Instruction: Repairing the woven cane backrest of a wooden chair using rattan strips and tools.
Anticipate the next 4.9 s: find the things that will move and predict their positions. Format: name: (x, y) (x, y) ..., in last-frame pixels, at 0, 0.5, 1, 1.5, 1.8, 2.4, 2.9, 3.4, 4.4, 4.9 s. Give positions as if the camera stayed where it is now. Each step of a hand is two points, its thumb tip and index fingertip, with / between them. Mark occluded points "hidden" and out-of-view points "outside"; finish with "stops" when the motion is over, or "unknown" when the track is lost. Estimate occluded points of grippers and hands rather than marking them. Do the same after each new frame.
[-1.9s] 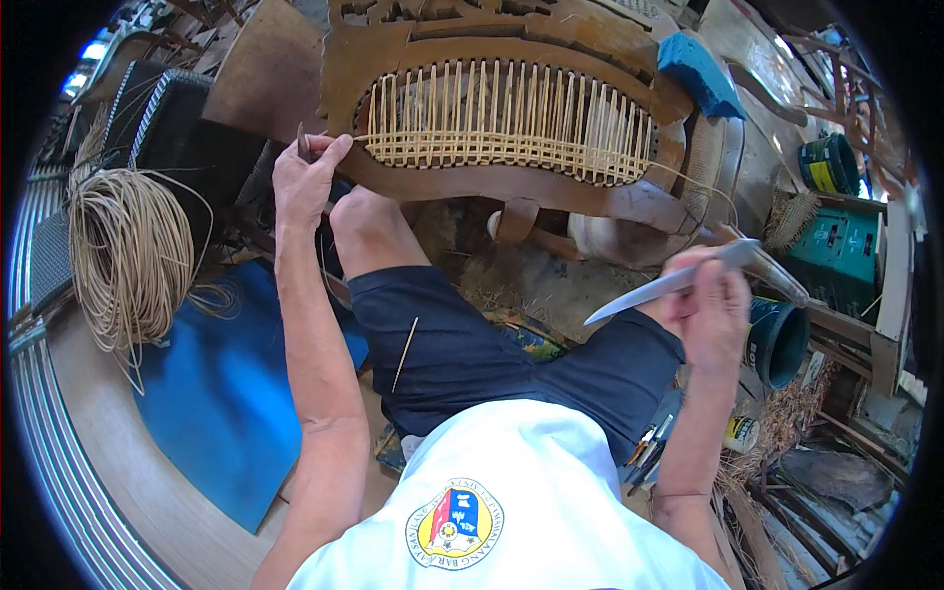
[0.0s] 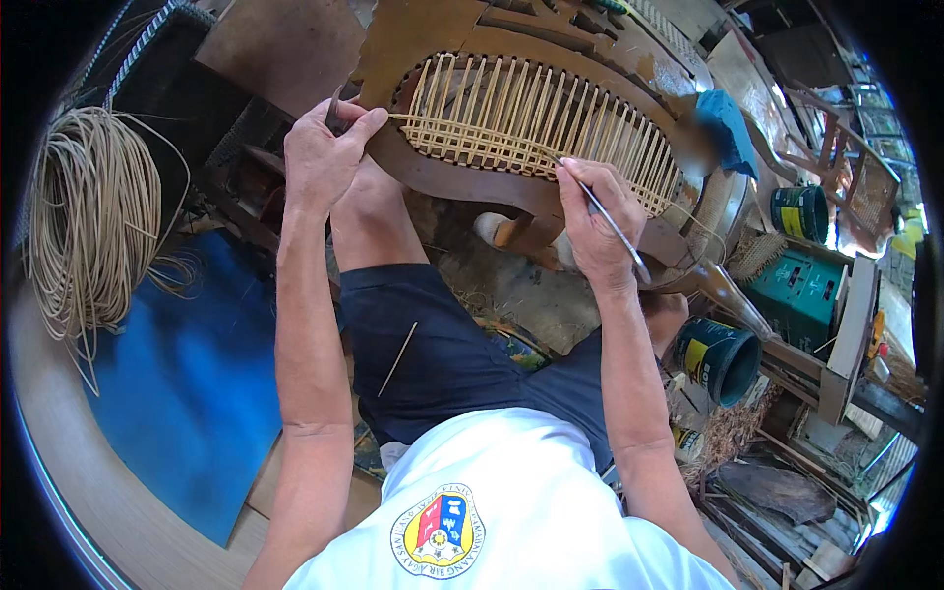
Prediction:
long flat metal blade: (609, 221) (664, 216) (641, 224) (645, 217) (633, 215) (615, 207) (619, 204) (622, 180) (604, 168) (639, 256)
small pointed metal tool: (332, 114) (321, 111) (315, 107) (312, 111) (318, 110) (324, 110) (331, 107) (339, 106) (338, 108) (327, 126)
long thin rattan strip: (549, 150) (556, 148) (545, 150) (541, 148) stops
left hand: (378, 114)/(366, 122) (370, 109)/(356, 117) (364, 109)/(353, 117) (362, 112)/(353, 119) (367, 111)/(356, 119) (371, 111)/(362, 118) (374, 109)/(362, 117) (379, 105)/(366, 115) (383, 106)/(369, 115) (338, 104)/(335, 111)
right hand: (565, 173)/(568, 165) (623, 183)/(629, 169) (606, 189)/(610, 176) (609, 182)/(613, 170) (591, 181)/(595, 166) (567, 171)/(570, 162) (565, 167)/(570, 158) (564, 142)/(567, 137) (545, 125)/(543, 111) (582, 234)/(584, 231)

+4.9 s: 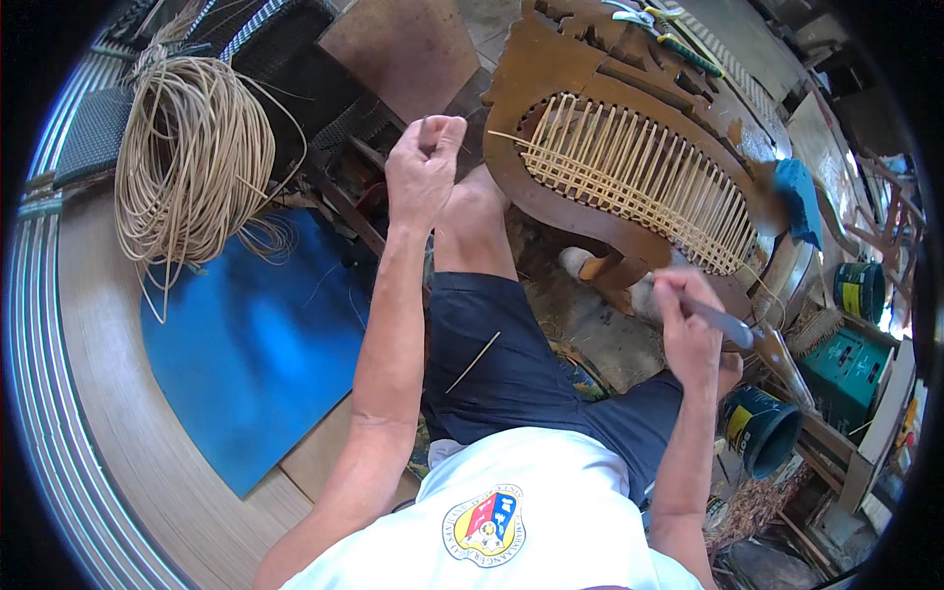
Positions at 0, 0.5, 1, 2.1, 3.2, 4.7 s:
long flat metal blade: (708, 314) (701, 229) (720, 128) (717, 140) stops
yellow and green pruning shears: (661, 31) (661, 31) (661, 31) (688, 275) (524, 214) (654, 76)
small pointed metal tool: (451, 140) (439, 156) (426, 175) (477, 140) (479, 150) hidden
long thin rattan strip: (625, 192) (625, 192) (625, 192) (647, 194) (649, 198) (612, 180)
left hand: (463, 123)/(457, 127) (457, 129)/(442, 122) (459, 152)/(471, 158) (503, 139)/(495, 135) (503, 139)/(497, 141) (509, 143)/(507, 133)
right hand: (662, 285)/(664, 283) (687, 280)/(689, 271) (731, 163)/(734, 146) (714, 341)/(677, 249) (513, 222)/(508, 222) (580, 125)/(593, 84)

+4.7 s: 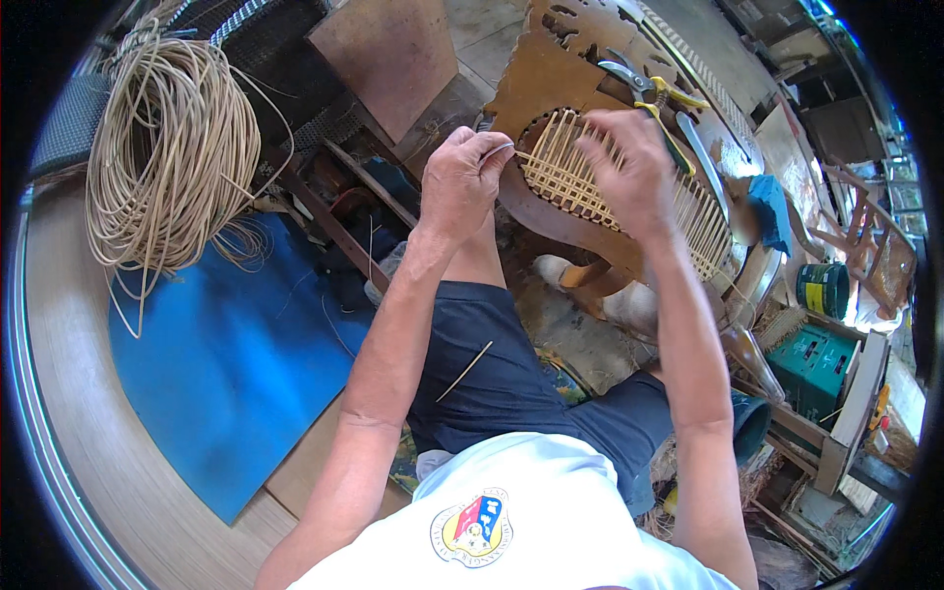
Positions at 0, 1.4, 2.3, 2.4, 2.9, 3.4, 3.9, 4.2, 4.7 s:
small pointed metal tool: hidden hidden (449, 152) (446, 150) (456, 149) (454, 150) (622, 229) (695, 277) (696, 269)
long thin rattan strip: (597, 192) (642, 220) (668, 236) (665, 235) (649, 227) (638, 224) (638, 224) (630, 221) (630, 219)
left hand: (508, 153)/(505, 142) (473, 149)/(469, 149) (485, 151)/(481, 153) (485, 150)/(481, 150) (498, 136)/(491, 148) (494, 140)/(481, 137) (636, 246)/(621, 227) (694, 277)/(695, 262) (695, 269)/(700, 258)
right hand: (579, 140)/(595, 101) (529, 159)/(533, 156) (533, 155)/(523, 152) (531, 155)/(524, 149) (531, 163)/(536, 144) (700, 375)/(698, 376) (730, 303)/(747, 293) (713, 275)/(722, 277) (712, 267)/(712, 277)

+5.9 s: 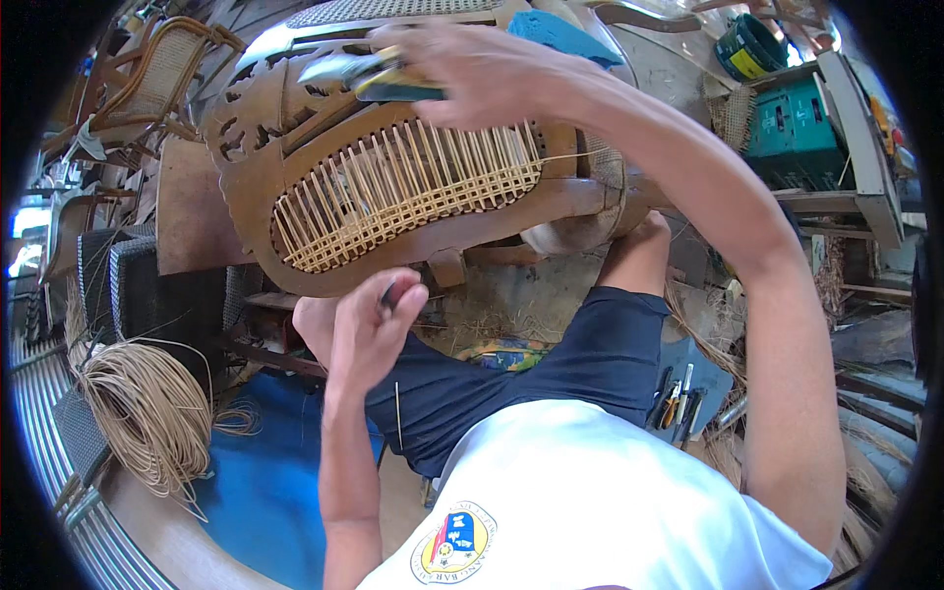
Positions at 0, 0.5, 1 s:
yellow and green pruning shears: (372, 77) (609, 278) (578, 224)
small pointed metal tool: (388, 299) (586, 114) (599, 138)
long thin rattan strip: (465, 181) (476, 168) (490, 170)
left hand: (415, 293)/(408, 285) (580, 142)/(565, 126) (569, 164)/(573, 154)
right hand: (423, 108)/(388, 41) (615, 316)/(595, 279) (574, 246)/(565, 232)

